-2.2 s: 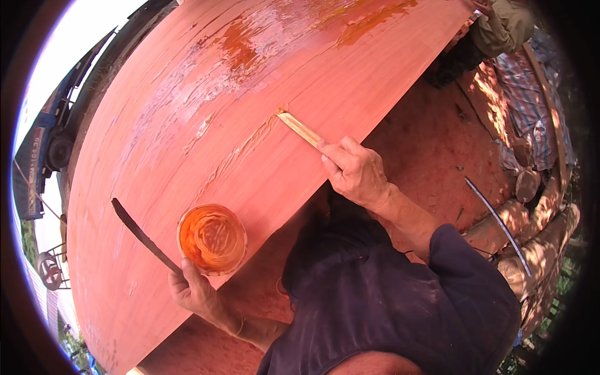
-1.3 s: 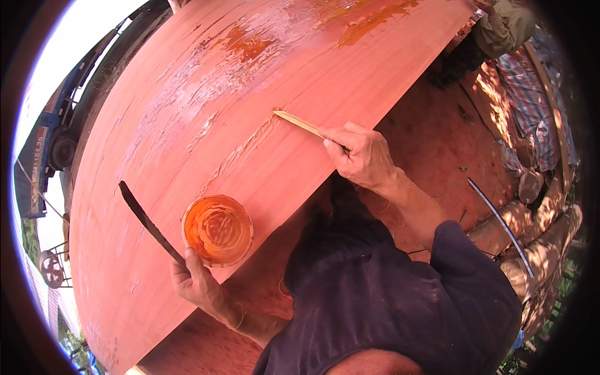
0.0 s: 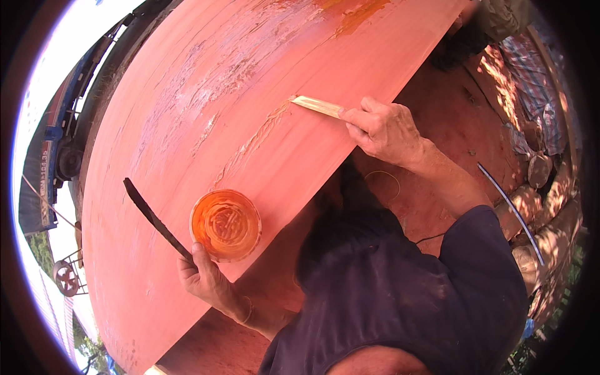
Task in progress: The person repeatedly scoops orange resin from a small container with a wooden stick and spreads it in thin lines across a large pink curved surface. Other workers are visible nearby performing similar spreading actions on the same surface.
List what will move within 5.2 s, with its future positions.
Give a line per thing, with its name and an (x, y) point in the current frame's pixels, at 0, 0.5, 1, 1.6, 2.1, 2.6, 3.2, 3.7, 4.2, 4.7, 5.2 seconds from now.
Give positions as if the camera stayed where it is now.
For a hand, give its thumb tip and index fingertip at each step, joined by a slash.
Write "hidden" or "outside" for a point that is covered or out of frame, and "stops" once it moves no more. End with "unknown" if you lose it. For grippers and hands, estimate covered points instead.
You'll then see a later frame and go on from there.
small cup of orange resin: (225, 225) (234, 223) (242, 216) (248, 214) (248, 217) (249, 219) (250, 218) (247, 227) (238, 227) (237, 230) (227, 235)
light wooden spreading stick: (321, 107) (271, 197) (251, 192) (270, 215) (259, 206) (280, 205) (288, 224) (284, 246) (274, 226) (284, 241) (344, 97)
long dark flat stick: (156, 221) (176, 193) (211, 166) (223, 163) (225, 170) (226, 177) (218, 176) (218, 179) (190, 201) (174, 236) (154, 244)
left hand: (191, 244)/(196, 243) (200, 229)/(204, 234) (213, 213)/(215, 227) (221, 214)/(222, 231) (222, 221)/(223, 236) (224, 223)/(226, 239) (225, 223)/(229, 239) (222, 228)/(227, 238) (212, 241)/(219, 256) (210, 254)/(216, 256) (195, 255)/(205, 260)
right hand: (355, 122)/(347, 114) (327, 189)/(304, 185) (294, 199)/(287, 187) (303, 211)/(298, 203) (300, 211)/(293, 202) (320, 202)/(313, 200) (323, 224)/(304, 218) (312, 234)/(295, 234) (306, 215)/(288, 214) (317, 233)/(304, 235) (371, 108)/(360, 105)

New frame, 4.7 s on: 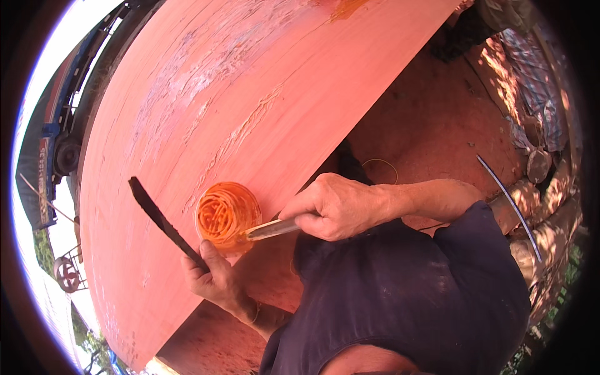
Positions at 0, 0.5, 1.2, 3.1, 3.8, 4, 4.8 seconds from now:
small cup of orange resin: (228, 217) (218, 222) (218, 222) (218, 216) (218, 216) (217, 215) (215, 210)
light wooden spreading stick: (276, 228) (339, 79) (320, 91) (332, 86) (313, 97) (310, 105) (320, 81)
long dark flat stick: (163, 223) (144, 232) (143, 231) (144, 222) (143, 220) (143, 217) (142, 211)
left hand: (200, 242)/(206, 244) (185, 244)/(195, 248) (184, 243)/(194, 248) (183, 235)/(191, 238) (181, 235)/(189, 236) (182, 233)/(190, 236) (179, 228)/(188, 232)
right hand: (310, 219)/(297, 222) (367, 90)/(355, 88) (343, 115)/(338, 104) (355, 100)/(349, 93) (339, 120)/(336, 106) (335, 131)/(331, 118) (353, 102)/(343, 88)

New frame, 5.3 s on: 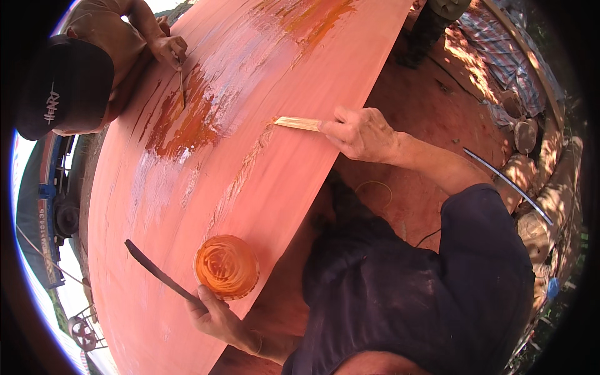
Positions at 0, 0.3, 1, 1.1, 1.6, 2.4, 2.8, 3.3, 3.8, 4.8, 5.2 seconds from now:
small cup of orange resin: (227, 267) (227, 266) (240, 265) (239, 265) (245, 260) (258, 263) (260, 262) (258, 260) (251, 273) (247, 275) (248, 279)
light wooden spreading stick: (302, 124) (305, 122) (242, 253) (235, 249) (241, 248) (274, 256) (278, 244) (285, 254) (281, 270) (320, 100) (324, 78)
long dark flat stick: (161, 276) (161, 269) (189, 235) (192, 234) (212, 211) (239, 211) (235, 214) (224, 218) (218, 223) (171, 273) (175, 299)
left hand: (197, 287)/(205, 289) (196, 284)/(203, 285) (205, 259)/(209, 264) (206, 256)/(209, 263) (216, 248)/(216, 257) (236, 254)/(233, 263) (235, 255)/(234, 265) (231, 253)/(233, 264) (225, 263)/(227, 276) (211, 290)/(220, 291) (220, 303)/(227, 301)
right hand: (330, 132)/(325, 127) (336, 133)/(332, 127) (283, 239)/(264, 236) (273, 239)/(252, 237) (282, 238)/(272, 234) (298, 244)/(285, 245) (315, 235)/(306, 234) (311, 244)/(299, 246) (301, 258)/(288, 262) (351, 106)/(338, 106) (349, 79)/(338, 82)

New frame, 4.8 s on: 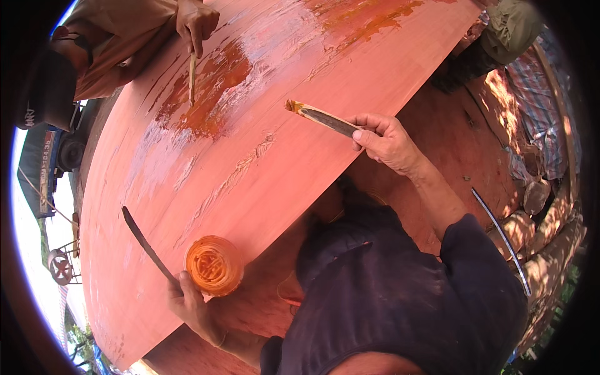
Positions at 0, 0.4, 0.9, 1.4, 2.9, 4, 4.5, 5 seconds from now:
light wooden spreading stick: (325, 119) (338, 93) (332, 93) (311, 109) (331, 102) (333, 102) (321, 108) (223, 248)
long dark flat stick: (148, 248) (147, 270) (145, 262) (145, 260) (145, 260) (147, 254) (151, 250) (156, 227)
left hand: (179, 271)/(188, 273) (185, 284)/(192, 283) (179, 279)/(188, 282) (180, 276)/(189, 280) (179, 276)/(187, 279) (182, 273)/(191, 275) (183, 269)/(190, 270) (182, 255)/(188, 256)
right hand: (355, 134)/(342, 129) (364, 101)/(352, 101) (357, 111)/(351, 99) (337, 127)/(330, 115) (354, 114)/(346, 110) (360, 120)/(353, 112) (350, 124)/(340, 111) (268, 225)/(243, 231)

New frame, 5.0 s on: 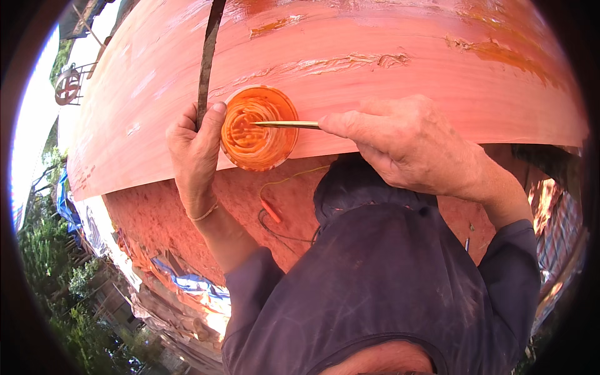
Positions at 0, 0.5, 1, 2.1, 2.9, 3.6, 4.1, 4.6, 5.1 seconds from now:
small cup of orange resin: (259, 128) (260, 135) (263, 131) (279, 144) (281, 145) (282, 148) (280, 143) (284, 141) (260, 135)
light wooden spreading stick: (291, 124) (272, 111) (290, 120) (300, 125) (311, 152) (310, 167) (296, 127) (299, 144) (340, 124)
long dark flat stick: (208, 54) (226, 69) (226, 65) (251, 81) (227, 90) (235, 93) (240, 100) (230, 108) (172, 130)
left hand: (220, 103)/(224, 108) (229, 109)/(228, 107) (227, 106)/(227, 111) (248, 133)/(245, 140) (247, 138)/(247, 146) (252, 147)/(252, 153) (253, 153)/(248, 163) (263, 154)/(258, 161) (220, 150)/(226, 154)
right hand: (364, 134)/(334, 120) (310, 129)/(298, 114) (329, 138)/(318, 125) (348, 143)/(327, 126) (354, 164)/(334, 149) (347, 171)/(326, 161) (347, 148)/(328, 128) (340, 156)/(322, 139) (382, 135)/(355, 128)

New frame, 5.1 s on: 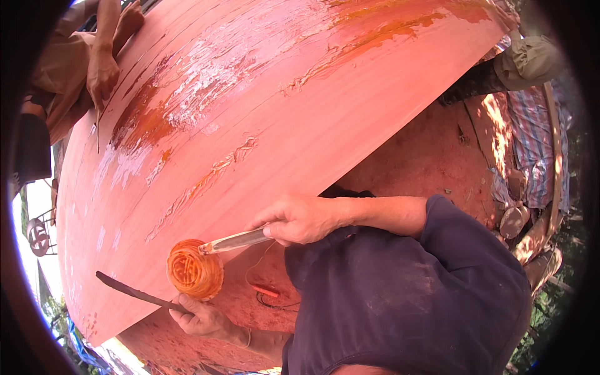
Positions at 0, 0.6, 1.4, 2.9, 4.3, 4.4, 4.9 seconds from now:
light wooden spreading stick: (236, 241) (319, 109) (309, 115) (312, 123) (320, 112) (315, 109) (290, 129)
long dark flat stick: (139, 294) (128, 288) (126, 287) (124, 284) stops
left hand: (175, 295)/(182, 292) (163, 293)/(172, 291) (161, 293)/(172, 293) (158, 291)/(169, 289) stops
right hand: (272, 229)/(251, 233) (345, 130)/(338, 120) (335, 154)/(324, 131) (336, 144)/(330, 128) (346, 134)/(339, 119) (343, 137)/(337, 122) (317, 156)/(309, 140)

